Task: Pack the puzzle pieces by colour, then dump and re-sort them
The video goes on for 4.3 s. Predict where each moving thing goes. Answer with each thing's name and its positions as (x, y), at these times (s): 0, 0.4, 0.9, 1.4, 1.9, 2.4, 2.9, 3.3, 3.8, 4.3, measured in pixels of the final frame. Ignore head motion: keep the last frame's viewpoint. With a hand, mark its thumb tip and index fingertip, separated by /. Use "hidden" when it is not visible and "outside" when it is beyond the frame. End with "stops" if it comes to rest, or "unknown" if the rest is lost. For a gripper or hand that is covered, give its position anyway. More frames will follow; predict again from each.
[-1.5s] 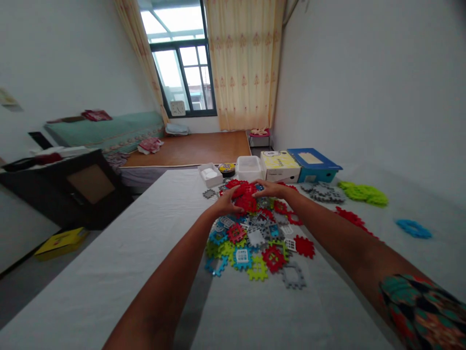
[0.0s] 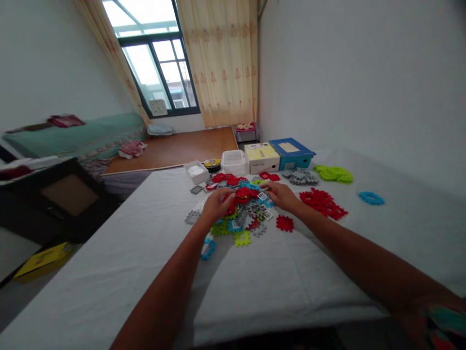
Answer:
grey puzzle piece: hidden hidden (267, 197) (275, 190) (303, 169) hidden hidden hidden hidden hidden
red puzzle piece: (272, 177) (272, 177) (272, 177) (272, 177) (272, 177) (264, 177) (266, 191) (270, 190) (313, 185) hidden
left hand: (232, 198)/(235, 195) (231, 207)/(235, 204) (231, 207)/(235, 205) (231, 208)/(236, 205) (233, 208)/(236, 205) (231, 207)/(233, 207) stops
right hand: (266, 194)/(259, 189) (256, 214)/(256, 199) (261, 204)/(261, 198) (275, 190)/(277, 190) (307, 165)/(306, 165) (259, 179)/(259, 180) (270, 192)/(267, 186) (272, 187)/(269, 182) (319, 183)/(318, 182) (288, 191)/(285, 189)

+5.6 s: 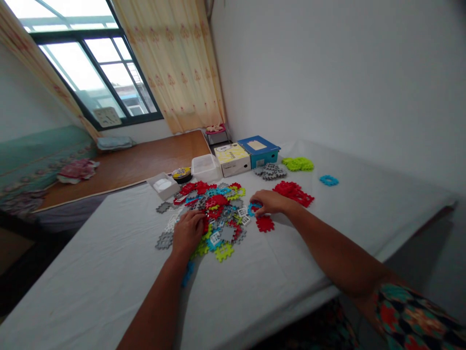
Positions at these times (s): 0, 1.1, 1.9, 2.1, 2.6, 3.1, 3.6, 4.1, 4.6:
blue open-frame puzzle piece: (254, 209) (308, 167) (323, 177) (324, 178) (320, 175) (320, 178) (325, 181) stops
red open-frame puzzle piece: (255, 203) (255, 203) (255, 203) (255, 203) (255, 203) (255, 203) (255, 203) (256, 205) (295, 170)
right hand: (256, 215)/(250, 204) (315, 169)/(316, 169) (331, 177)/(331, 176) (328, 184)/(327, 177) (318, 177)/(317, 175) (324, 174)/(325, 173) (343, 173)/(340, 172) (260, 212)/(252, 206) (292, 172)/(292, 170)

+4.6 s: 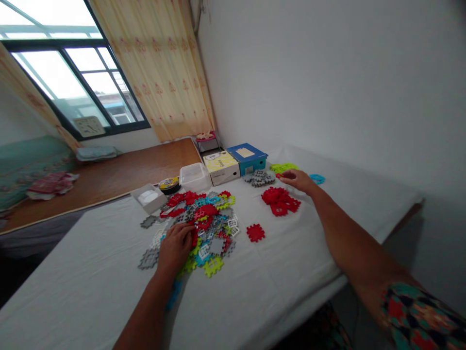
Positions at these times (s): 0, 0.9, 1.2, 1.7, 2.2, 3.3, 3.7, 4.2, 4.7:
solid red square puzzle piece: (256, 232) (255, 232) (259, 208) (268, 200) hidden hidden hidden hidden hidden
solid red puzzle piece: hidden hidden hidden (210, 213) (216, 219) (271, 190) hidden hidden hidden
left hand: (191, 232)/(196, 229) (192, 232)/(196, 229) (185, 233)/(192, 227) (211, 231)/(210, 215) (214, 242)/(214, 223) (215, 233)/(219, 222) (219, 236)/(220, 222) (203, 230)/(207, 222) (212, 230)/(215, 224)
right hand: (279, 178)/(280, 176) (259, 242)/(246, 230) (260, 218)/(252, 208) (261, 200)/(256, 195) (250, 210)/(243, 208) (267, 190)/(264, 189) (265, 192)/(261, 190) (262, 199)/(256, 197) (255, 204)/(250, 202)

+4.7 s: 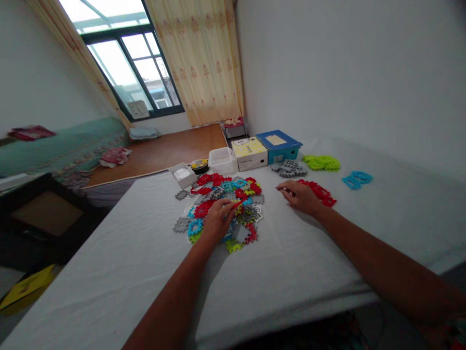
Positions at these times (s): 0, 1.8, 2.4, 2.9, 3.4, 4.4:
solid red puzzle piece: (237, 204) hidden (297, 192) hidden hidden hidden
grey puzzle piece: hidden hidden hidden hidden (250, 190) (294, 161)
left hand: (235, 211)/(238, 206) (249, 224)/(253, 219) (236, 219)/(244, 217) (229, 214)/(236, 211) stops
right hand: (281, 194)/(275, 191) (266, 216)/(260, 213) unknown

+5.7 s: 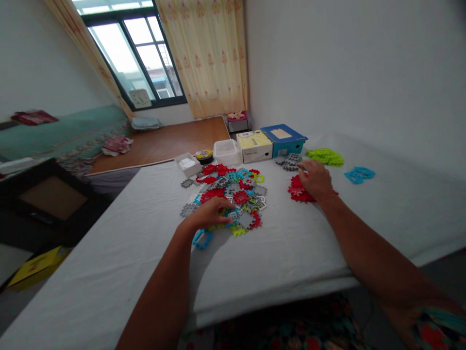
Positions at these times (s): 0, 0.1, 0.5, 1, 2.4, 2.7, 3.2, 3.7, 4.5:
solid blue puzzle piece: (233, 214) (232, 217) (235, 202) (242, 199) (254, 203) (268, 193) (360, 162) (364, 172) (361, 173)
left hand: (229, 219)/(235, 210) (228, 227)/(237, 215) (227, 205)/(232, 202) (234, 203)/(237, 200) (244, 206)/(248, 199) (240, 201)/(244, 196) (238, 203)/(243, 200) (238, 204)/(242, 201) (220, 194)/(224, 190)
right hand: (300, 171)/(297, 166) (296, 173)/(291, 169) (284, 178)/(277, 175) (276, 189)/(272, 187) (255, 207)/(250, 203) (269, 196)/(267, 193) (363, 167)/(365, 163) (370, 175)/(373, 175) (260, 203)/(254, 197)

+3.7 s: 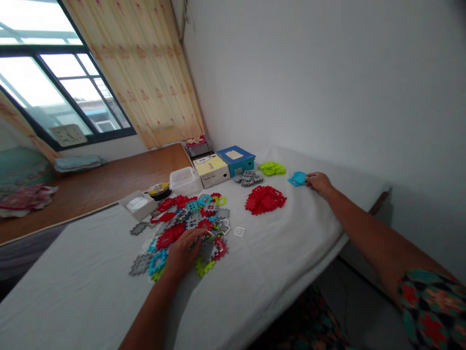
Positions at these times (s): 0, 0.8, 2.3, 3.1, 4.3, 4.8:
blue open-frame puzzle piece: hidden hidden (185, 243) hidden (297, 176) hidden
solid blue puzzle piece: hidden hidden (147, 254) (172, 237) (195, 226) (307, 174)
left hand: (201, 238)/(206, 233) (180, 233)/(185, 227) (162, 234)/(161, 234) (171, 230)/(170, 227) (191, 231)/(190, 228) (187, 231)/(186, 228)
right hand: (305, 178)/(307, 177) (223, 229)/(217, 225) (206, 232)/(197, 226) unknown

